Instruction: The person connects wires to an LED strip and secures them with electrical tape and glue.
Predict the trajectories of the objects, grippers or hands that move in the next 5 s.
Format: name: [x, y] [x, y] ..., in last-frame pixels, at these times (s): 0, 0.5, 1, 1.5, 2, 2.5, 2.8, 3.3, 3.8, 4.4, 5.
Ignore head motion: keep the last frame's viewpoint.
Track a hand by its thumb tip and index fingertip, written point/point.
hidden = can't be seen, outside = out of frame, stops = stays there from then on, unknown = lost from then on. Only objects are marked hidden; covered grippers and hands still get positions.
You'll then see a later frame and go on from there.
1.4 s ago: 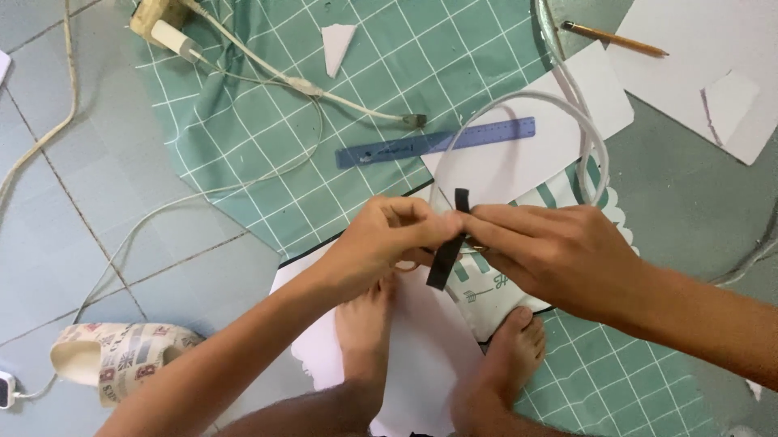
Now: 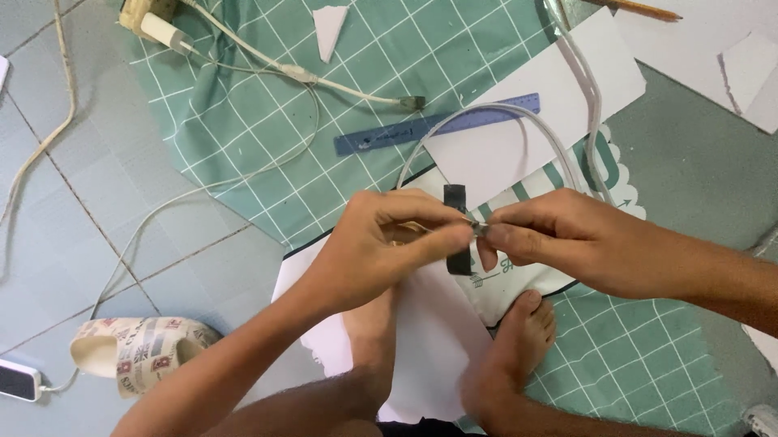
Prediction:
black electrical tape piece: [457, 228] [454, 219] [445, 233] [442, 224] [449, 244] [462, 270] [468, 267] [479, 272] [458, 251] stops
short LED strip with pin connector: [501, 107] [500, 115] [494, 194] [513, 111] [518, 114] [505, 118] [497, 114] [495, 122] [493, 124] [484, 122] [481, 121]
left hand: [459, 245]/[468, 237] [464, 250]/[465, 247] [463, 251]/[464, 245] [447, 254]/[458, 240] [450, 263]/[457, 250] [469, 288]/[433, 226] [473, 293]/[453, 227] [448, 246]/[449, 212] [451, 243]/[458, 243] [450, 245]/[465, 232] [452, 252]/[472, 241]
right hand: [496, 237]/[496, 276] [497, 254]/[504, 286] [510, 255]/[500, 280] [517, 242]/[510, 282] [516, 233]/[504, 275] [506, 236]/[481, 258] [499, 231]/[481, 255] [500, 223]/[478, 239] [494, 233]/[474, 246] [497, 246]/[493, 284] [498, 246]/[491, 280]

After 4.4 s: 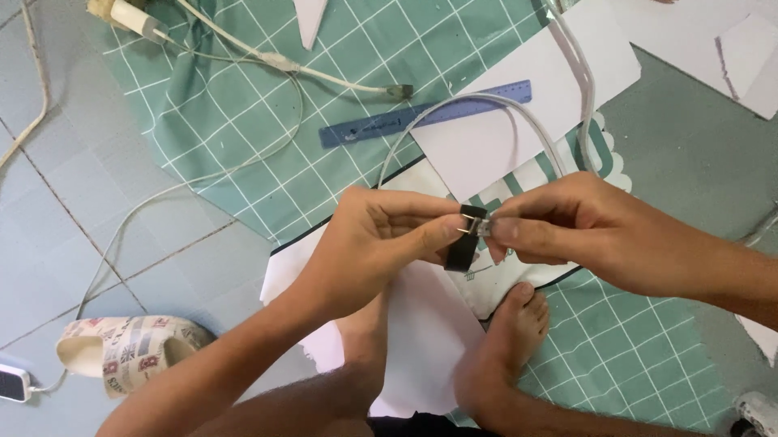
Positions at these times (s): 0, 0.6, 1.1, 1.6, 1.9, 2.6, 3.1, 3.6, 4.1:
short LED strip with pin connector: [491, 96] [488, 95] [482, 96] [480, 96] [480, 95] [474, 95] [467, 107] stops
left hand: [453, 234]/[470, 219] [456, 242]/[477, 229] [454, 249]/[475, 234] [452, 248]/[476, 234] [448, 247]/[474, 236] [453, 253]/[467, 244] [453, 256]/[466, 234] [462, 266]/[475, 240] [459, 265]/[474, 239]
right hand: [504, 234]/[498, 273] [504, 233]/[496, 268] [497, 245]/[501, 284] [494, 247]/[496, 280] [492, 248]/[493, 276] [491, 245]/[489, 279] [501, 238]/[508, 281] [495, 247]/[517, 290] [499, 250]/[513, 291]

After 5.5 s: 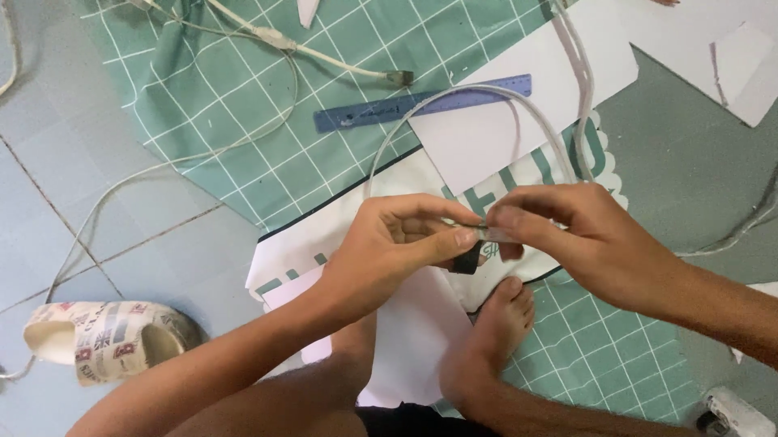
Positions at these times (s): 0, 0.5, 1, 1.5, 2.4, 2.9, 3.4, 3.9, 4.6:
black electrical tape piece: [467, 256] [465, 253] [467, 262] [464, 257] [461, 261] [477, 254] [498, 187] [484, 197] [486, 200]
short LED strip with pin connector: [484, 87] [490, 89] [484, 87] [486, 86] [483, 90] [479, 88] [478, 88] [485, 90] [499, 94]
left hand: [466, 245]/[479, 228] [458, 233]/[475, 239] [465, 244]/[476, 236] [461, 236]/[473, 233] [458, 238]/[475, 235] [460, 249]/[477, 236] [449, 234]/[466, 234] [453, 242]/[471, 240] [472, 264]/[479, 233]
right hand: [506, 223]/[489, 246] [485, 247]/[490, 256] [486, 238]/[490, 257] [489, 248]/[481, 245] [478, 248]/[466, 251] [494, 251]/[490, 223] [496, 231]/[487, 218] [488, 220]/[490, 238] [495, 222]/[490, 242]

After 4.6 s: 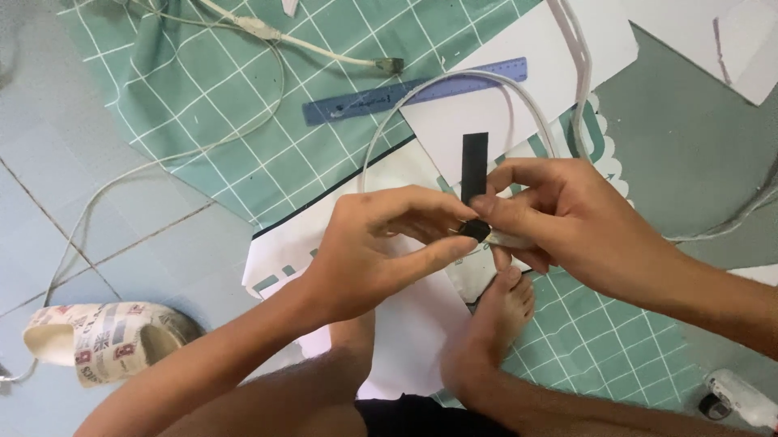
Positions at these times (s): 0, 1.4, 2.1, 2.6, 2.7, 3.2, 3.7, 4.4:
black electrical tape piece: [474, 188] [475, 227] [471, 216] [472, 219] [471, 217] [477, 228] [482, 225] [465, 221]
short LED strip with pin connector: [481, 74] [496, 60] [485, 65] [509, 69] [514, 68] [509, 68] stops
left hand: [463, 256]/[467, 223] [449, 240]/[445, 234] [466, 247]/[467, 225] [479, 259]/[466, 258] [473, 252]/[426, 226] [438, 264]/[487, 232] [481, 223]/[491, 219] [482, 207]/[486, 182]
right hand: [485, 210]/[482, 230] [506, 239]/[494, 251] [502, 224]/[495, 254] [502, 216]/[498, 233] [502, 211]/[497, 228] [500, 206]/[495, 234] [499, 224]/[491, 238] [499, 247]/[491, 261]

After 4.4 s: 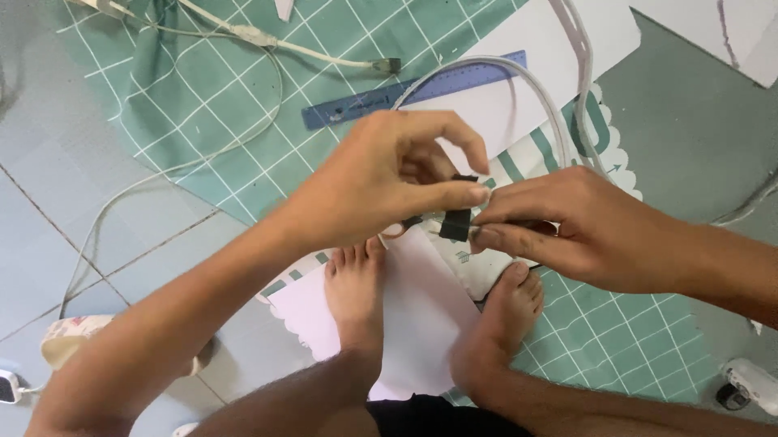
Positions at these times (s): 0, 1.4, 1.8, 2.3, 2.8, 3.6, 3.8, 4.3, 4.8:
black electrical tape piece: [457, 218] [466, 232] [469, 223] [468, 201] [470, 193] [464, 203] [470, 211] hidden hidden
left hand: [473, 204]/[475, 178] [451, 249]/[451, 230] [466, 257]/[469, 247] [466, 236]/[463, 252] [466, 236]/[469, 226] [454, 218]/[461, 216] [458, 220]/[460, 216] [449, 235]/[449, 233] [444, 255]/[445, 248]
right hand: [493, 243]/[486, 258] [497, 245]/[484, 259] [504, 237]/[486, 240] [499, 207]/[491, 220] [493, 208]/[485, 216] [494, 214]/[479, 219] [484, 222]/[475, 232] [476, 241]/[466, 249] [475, 257]/[471, 265]

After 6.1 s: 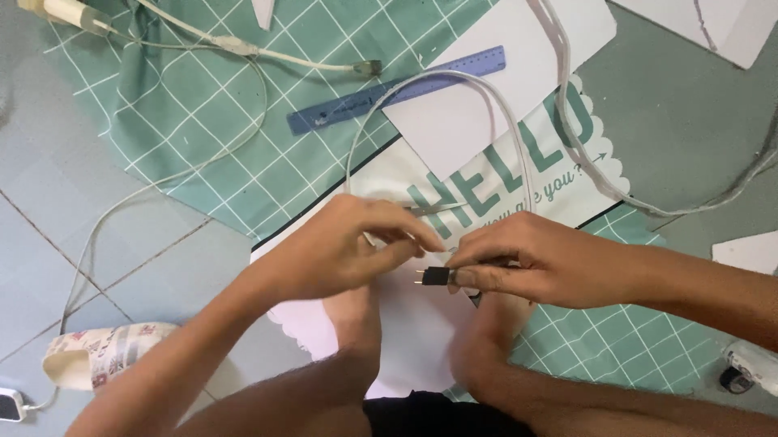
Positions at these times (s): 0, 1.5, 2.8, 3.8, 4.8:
black electrical tape piece: [435, 277] [439, 259] [434, 289] [424, 340] [425, 294]
short LED strip with pin connector: [459, 74] [470, 70] [461, 76] [459, 79] [478, 73]
left hand: [411, 254]/[435, 253] [428, 270]/[433, 258] [429, 289]/[428, 284] [427, 327]/[412, 354] [428, 276]/[406, 319]
right hand: [464, 284]/[449, 295] [461, 275]/[445, 276] [465, 300]/[456, 306] [461, 341]/[449, 345] [452, 308]/[444, 305]

